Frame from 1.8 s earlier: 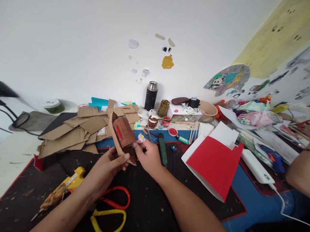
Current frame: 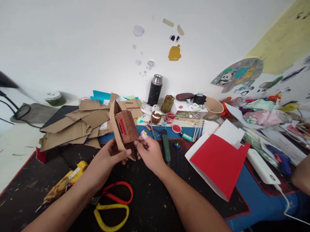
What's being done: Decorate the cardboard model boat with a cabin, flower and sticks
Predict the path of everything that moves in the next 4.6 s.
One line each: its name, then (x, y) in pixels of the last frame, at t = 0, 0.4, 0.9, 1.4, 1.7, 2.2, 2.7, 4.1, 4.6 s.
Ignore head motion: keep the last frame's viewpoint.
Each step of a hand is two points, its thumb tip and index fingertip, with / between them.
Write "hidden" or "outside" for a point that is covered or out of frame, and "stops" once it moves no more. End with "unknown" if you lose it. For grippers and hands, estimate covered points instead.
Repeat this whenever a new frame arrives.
brown cardboard model boat: (124, 129) (126, 129) (87, 114) (71, 109) (84, 112) (97, 117) (103, 119) (119, 129) (120, 130)
small flower on bent wire stem: (143, 135) (144, 136) (150, 132) (137, 141) (143, 141) (145, 141) (143, 143) (142, 133) (141, 134)
left hand: (136, 152)/(128, 142) (137, 152)/(129, 142) (109, 130)/(103, 130) (98, 126)/(93, 127) (103, 130)/(101, 129) (109, 133)/(107, 136) (113, 134)/(110, 138) (131, 147)/(126, 145) (132, 147)/(127, 144)
right hand: (133, 142)/(135, 143) (133, 141)/(136, 145) (138, 135)/(139, 141) (131, 148)/(133, 152) (138, 149)/(140, 152) (140, 147)/(141, 151) (138, 151)/(140, 154) (133, 138)/(135, 143) (134, 139)/(140, 147)

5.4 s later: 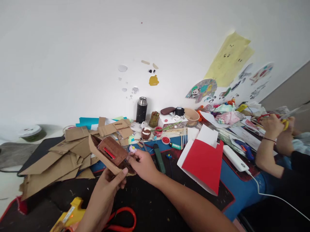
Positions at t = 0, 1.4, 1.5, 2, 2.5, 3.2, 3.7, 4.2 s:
brown cardboard model boat: (111, 154) (112, 154) (109, 152) (71, 148) (71, 146) (54, 146) outside hidden
small flower on bent wire stem: (132, 150) (135, 149) (137, 149) (137, 172) (133, 183) (133, 169) stops
yellow hot glue gun: (69, 216) (69, 216) (69, 216) (69, 216) (69, 216) (69, 216) (60, 226) (103, 169)
left hand: (130, 167)/(121, 168) (131, 167)/(121, 167) (126, 164)/(117, 165) (101, 155)/(93, 159) (101, 155)/(92, 160) (92, 154)/(82, 162) (52, 153)/(30, 164) unknown
right hand: (126, 157)/(127, 161) (126, 156)/(130, 161) (127, 156)/(130, 161) (138, 181)/(142, 185) (129, 175)/(132, 178) (97, 206)/(103, 195) (80, 229)/(89, 211) (102, 191)/(109, 183)

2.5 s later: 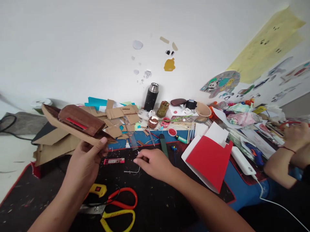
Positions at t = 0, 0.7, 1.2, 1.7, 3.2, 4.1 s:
brown cardboard model boat: (79, 124) (63, 121) outside hidden (103, 130) (104, 130)
small flower on bent wire stem: (139, 169) (129, 169) stops
yellow hot glue gun: (97, 190) (97, 190) (73, 193) (114, 148) (135, 145) (135, 145)
left hand: (108, 137)/(99, 141) (99, 135)/(90, 141) (60, 128)/(39, 135) unknown
right hand: (133, 160)/(136, 163) (102, 184)/(108, 174) (85, 199)/(94, 185) (107, 171)/(114, 165) (131, 150)/(132, 168) (131, 149)/(132, 168)

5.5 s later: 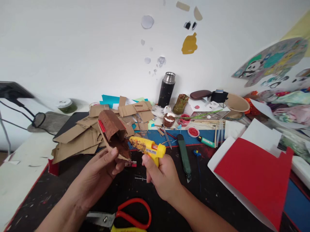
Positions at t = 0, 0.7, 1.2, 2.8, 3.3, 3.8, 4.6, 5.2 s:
brown cardboard model boat: (113, 131) (114, 131) (114, 131) outside outside (3, 111) (67, 121) (69, 121)
small flower on bent wire stem: (140, 179) (140, 179) (140, 179) (140, 179) (140, 179) (140, 179) (148, 160) (149, 159)
yellow hot glue gun: (148, 148) (151, 146) (152, 146) (105, 189) (69, 212) (55, 222) stops
left hand: (122, 147)/(119, 154) (121, 148)/(119, 155) (122, 147)/(120, 156) (35, 128)/(10, 146) (49, 137)/(41, 145) (70, 150)/(76, 144) (102, 150)/(103, 148) (108, 152)/(99, 152)
right hand: (142, 154)/(146, 174) (143, 153)/(147, 174) (144, 152)/(147, 172) (107, 195)/(117, 186) (87, 211)/(98, 188) (152, 174)/(154, 175) (149, 165)/(151, 166) (151, 160)/(150, 149)

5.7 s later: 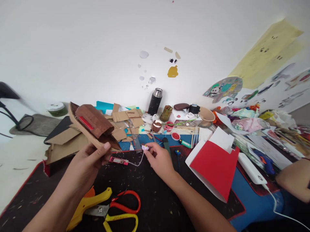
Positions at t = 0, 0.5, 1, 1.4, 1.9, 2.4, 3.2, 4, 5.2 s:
brown cardboard model boat: (93, 126) (102, 129) (116, 136) (122, 140) (123, 140) (123, 140) (126, 140) stops
small flower on bent wire stem: (144, 149) (152, 133) (140, 135) (139, 134) (138, 135) (138, 135) (142, 133) (145, 135) (144, 135)
left hand: (113, 143)/(107, 149) (121, 145)/(113, 151) (136, 153)/(125, 158) (137, 154)/(130, 158) (137, 154)/(133, 158) (136, 155)/(131, 159) (134, 155)/(130, 163) (137, 156)/(133, 163) (137, 156)/(133, 164)
right hand: (145, 150)/(143, 147) (153, 135)/(152, 130) (141, 137)/(139, 132) (140, 137)/(137, 131) (139, 139)/(136, 132) (140, 140)/(136, 131) (141, 140)/(140, 129) (139, 141)/(142, 144) (136, 144)/(142, 146)

